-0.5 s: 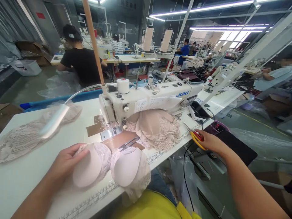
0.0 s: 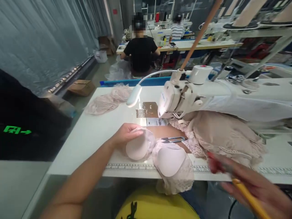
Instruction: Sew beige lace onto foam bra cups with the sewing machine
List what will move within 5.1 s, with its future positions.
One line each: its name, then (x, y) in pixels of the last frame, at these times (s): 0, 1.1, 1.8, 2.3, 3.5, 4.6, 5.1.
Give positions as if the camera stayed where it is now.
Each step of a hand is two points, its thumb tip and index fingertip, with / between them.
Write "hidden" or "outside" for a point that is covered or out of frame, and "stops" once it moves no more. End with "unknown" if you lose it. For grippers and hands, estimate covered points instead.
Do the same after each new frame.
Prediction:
scissors with yellow and red handles: (230, 178) (162, 143) (161, 142) (160, 141) (160, 141) (160, 144) (174, 138)
foam bra cup with beige lace: (140, 145) (135, 149) (135, 149) (135, 149) (133, 151) (135, 151) (136, 150)
left hand: (144, 132)/(146, 131) (141, 133)/(146, 133) (142, 134)/(146, 135) (141, 134)/(145, 136) (142, 136)/(142, 141) (142, 137)/(142, 141) (141, 135)/(143, 138)
right hand: (223, 183)/(213, 157) (161, 144)/(157, 134) (161, 144)/(156, 135) (158, 143)/(154, 134) (158, 141)/(156, 139) (155, 149)/(154, 142) (166, 141)/(164, 127)

